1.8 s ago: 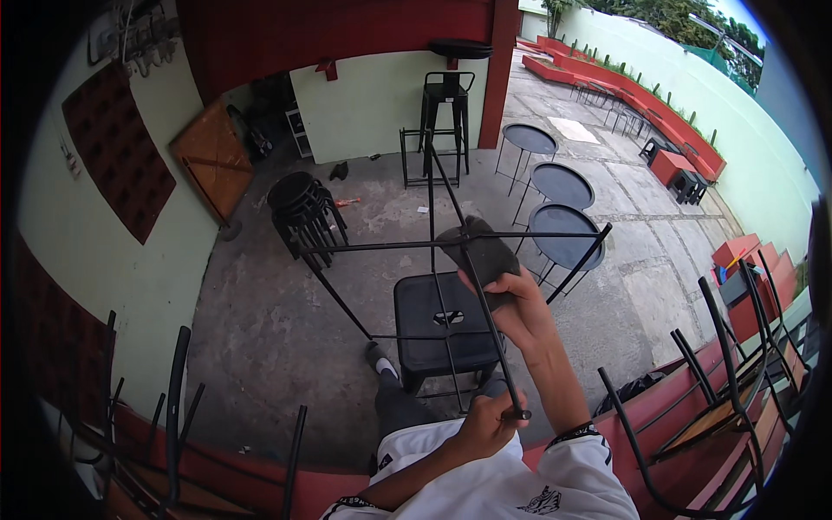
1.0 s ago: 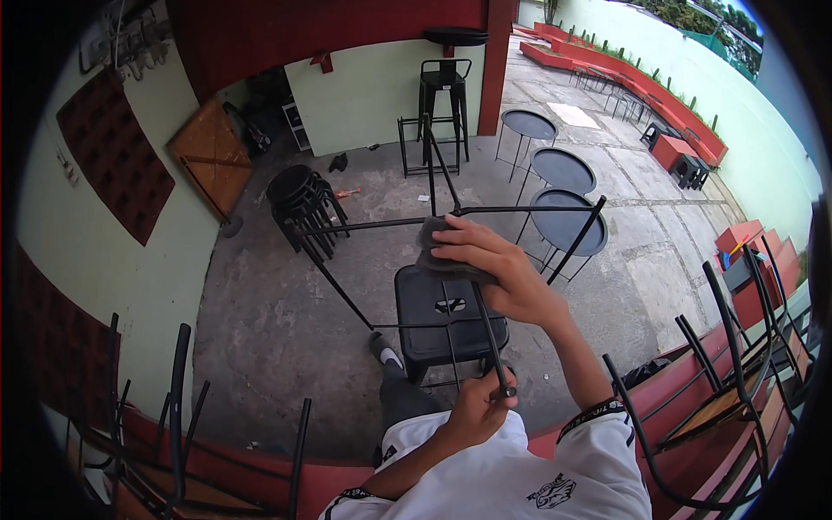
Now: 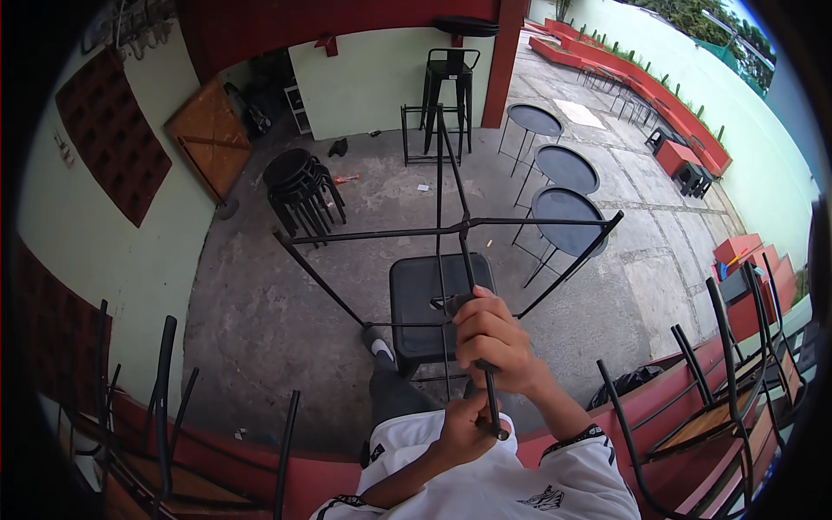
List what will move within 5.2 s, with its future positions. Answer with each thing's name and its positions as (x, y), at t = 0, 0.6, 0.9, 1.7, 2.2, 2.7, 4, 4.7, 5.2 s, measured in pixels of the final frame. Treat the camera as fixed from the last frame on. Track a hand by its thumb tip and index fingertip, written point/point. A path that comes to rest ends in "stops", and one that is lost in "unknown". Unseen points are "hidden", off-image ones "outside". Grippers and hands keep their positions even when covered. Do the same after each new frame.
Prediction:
black metal table frame: (464, 227) (471, 221) (467, 211) (467, 207) (468, 206) (456, 221) (478, 210) (472, 214) (466, 185)
dark gray cleaning cloth: (468, 318) (468, 364) (468, 391) (490, 353) (486, 425) (518, 449) (477, 449) (457, 400) (452, 385)
left hand: (515, 418)/(490, 410) (497, 414)/(483, 391) (494, 419)/(489, 394) (502, 413)/(490, 390) (488, 396)/(484, 395) (510, 421)/(472, 418) (512, 206)/(490, 186) (509, 203)/(481, 214) (491, 173)/(471, 176)
right hand: (459, 358)/(468, 360) (488, 429)/(455, 417) (501, 415)/(457, 380) (535, 347)/(501, 303) (498, 422)/(466, 390) (511, 446)/(496, 437) (464, 480)/(487, 431) (450, 426)/(453, 414) (446, 389)/(448, 383)

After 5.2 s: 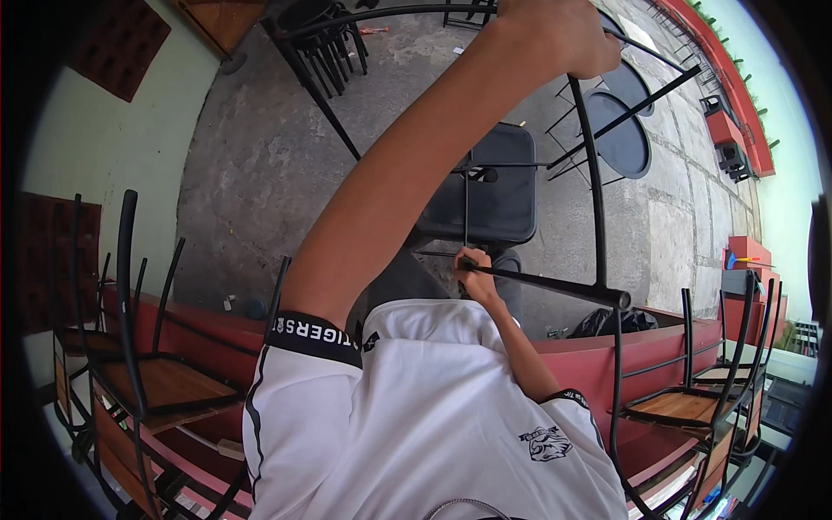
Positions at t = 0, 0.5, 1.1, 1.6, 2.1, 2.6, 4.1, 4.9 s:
black metal table frame: (562, 39) (559, 29) (555, 26) (558, 23) (558, 28) (547, 19) (538, 20) (522, 24)
dark gray cleaning cloth: (464, 270) (472, 252) (463, 259) (455, 271) (460, 270) (457, 288) (515, 194) (515, 194)
left hand: (604, 37)/(568, 33) (585, 41)/(558, 20) (585, 45)/(558, 21) (590, 50)/(562, 26) (586, 38)/(559, 21) (581, 38)/(552, 21) (584, 42)/(555, 32) (572, 38)/(536, 40)
right hand: (457, 274)/(461, 267) (496, 268)/(483, 248) (472, 276)/(469, 254) (458, 256)/(461, 253) (462, 260)/(462, 257) (453, 283)/(457, 277) (588, 247)/(527, 205) (481, 240)/(475, 236)

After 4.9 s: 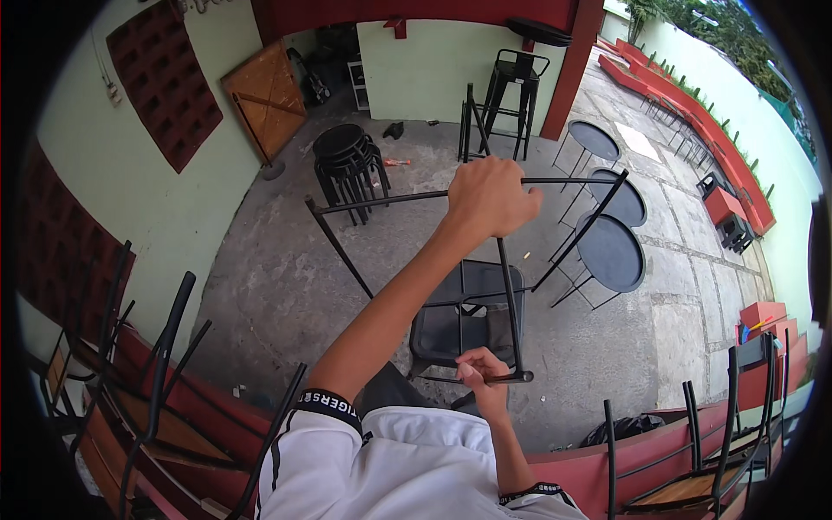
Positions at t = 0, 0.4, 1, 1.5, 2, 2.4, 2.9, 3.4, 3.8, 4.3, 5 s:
black metal table frame: (494, 188) (506, 195) (512, 255) (446, 205) (521, 87) (564, 156) (562, 196) (546, 219) (514, 215) (516, 220) (522, 213)
dark gray cleaning cloth: (502, 325) (502, 325) (502, 325) (502, 325) (502, 325) (502, 325) (502, 325) (502, 325) (502, 325) (497, 337) (630, 296)
left hand: (530, 196)/(505, 201) (544, 195)/(514, 207) (550, 205)/(527, 211) (517, 165)/(491, 179) outside/(277, 22) (409, 225)/(414, 239) (445, 293)/(448, 292) (448, 328)/(451, 317) (496, 436)/(512, 415) (506, 423)/(492, 424) (498, 417)/(486, 417)
right hand: (463, 365)/(459, 362) (471, 375)/(471, 379) (477, 347)/(484, 337) (453, 346)/(459, 338) (617, 290)/(625, 255) (735, 295)/(724, 231) (597, 308)/(587, 247) (540, 313)/(535, 274) (500, 328)/(506, 315) (499, 337)/(505, 331) (615, 309)/(633, 275)

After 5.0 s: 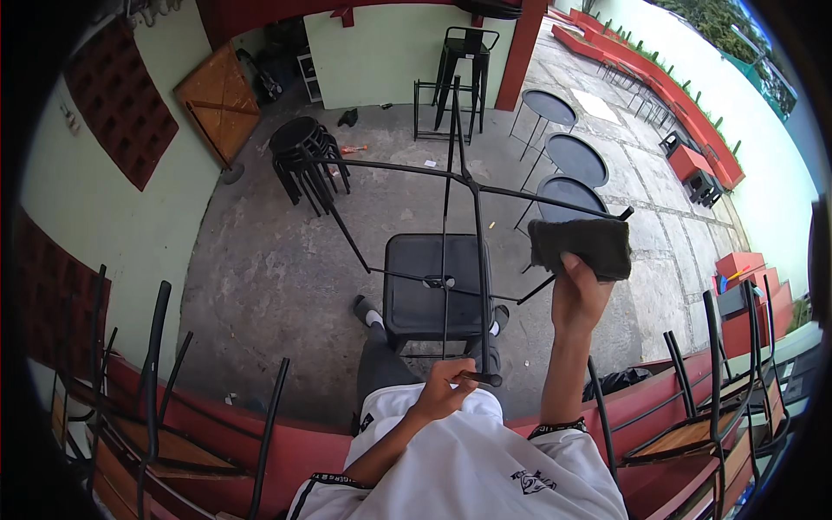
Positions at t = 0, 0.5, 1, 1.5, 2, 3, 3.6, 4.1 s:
dark gray cleaning cloth: (580, 247) (474, 254) (449, 219) (507, 387) (560, 366) (540, 329) (454, 397) (443, 377)
left hand: (475, 382)/(464, 384) (479, 377)/(462, 381) (479, 376)/(461, 380) (475, 383)/(473, 374) (483, 381)/(465, 383) (474, 377)/(456, 381) (478, 390)/(462, 381) (467, 381)/(462, 355)
right hand: (568, 261)/(582, 227) (494, 277)/(468, 248) (472, 241)/(451, 209) (497, 391)/(485, 362) (564, 387)/(559, 335) (563, 321)/(531, 317) (451, 386)/(468, 386) (451, 378)/(473, 369)

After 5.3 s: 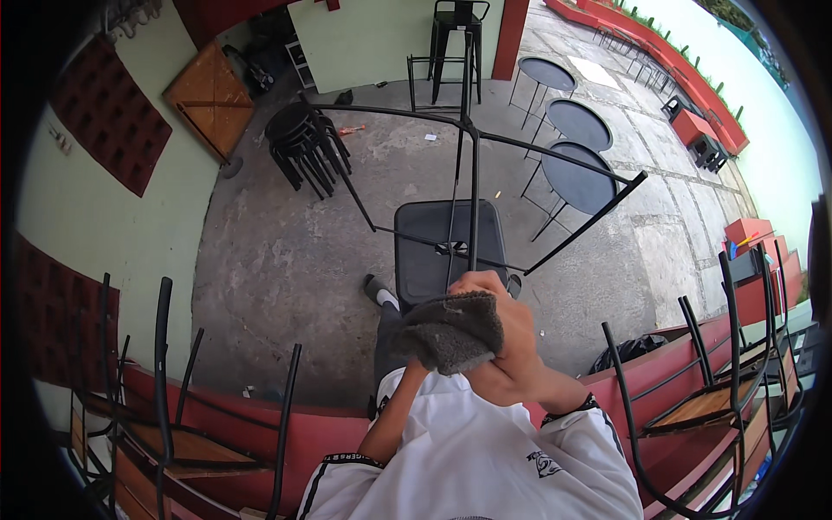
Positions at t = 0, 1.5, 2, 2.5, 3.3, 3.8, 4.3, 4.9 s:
black metal table frame: (471, 130) (439, 153) (435, 155) (432, 157) (441, 159) (449, 157) (458, 156) (435, 166)
dark gray cleaning cloth: (449, 331) (456, 202) (448, 170) (447, 168) (440, 138) (481, 114) (425, 155) (443, 156)
left hand: (445, 315)/(449, 302) (408, 322)/(417, 357) unknown
right hand: (458, 341)/(439, 319) (462, 197)/(449, 182) (454, 140)/(429, 147) (449, 140)/(430, 164) (442, 150)/(454, 146) (465, 127)/(472, 116) (439, 163)/(449, 149) (473, 167)/(457, 138)

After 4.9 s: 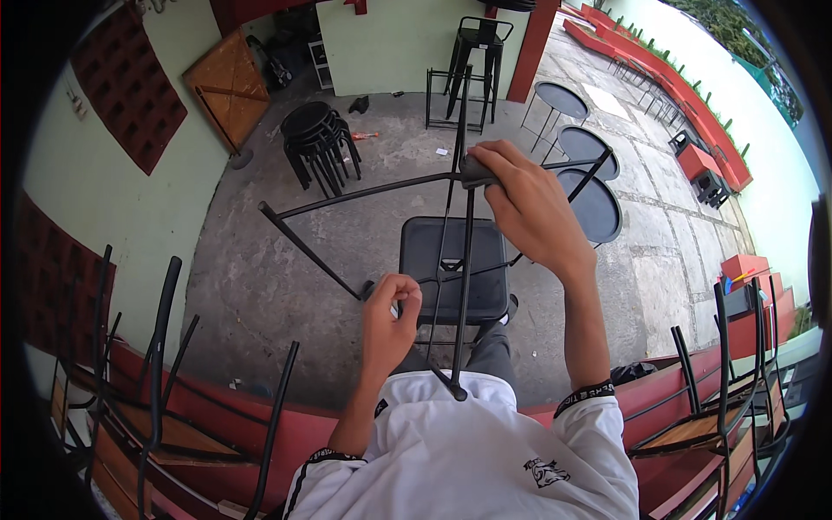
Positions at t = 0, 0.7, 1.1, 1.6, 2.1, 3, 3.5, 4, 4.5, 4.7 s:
dark gray cleaning cloth: (477, 170) (547, 173) (592, 174) (590, 228) (572, 202) (474, 146) (480, 87) (507, 127) (495, 144) (498, 179)
left hand: (422, 293)/(419, 292) (440, 162)/(422, 185) (445, 158)/(427, 182) (442, 157)/(425, 179) (445, 161)/(430, 179) (434, 151)/(431, 163) (444, 156)/(437, 169) (440, 152)/(432, 167) (441, 149)/(433, 164) (443, 144)/(435, 159)
right hand: (504, 184)/(492, 155) (565, 193)/(559, 158) (611, 203)/(594, 161) (607, 217)/(602, 206) (568, 193)/(564, 183) (476, 149)/(472, 134) (497, 89)/(487, 80) (502, 108)/(500, 114) (495, 136)/(490, 137) (500, 169)/(486, 165)

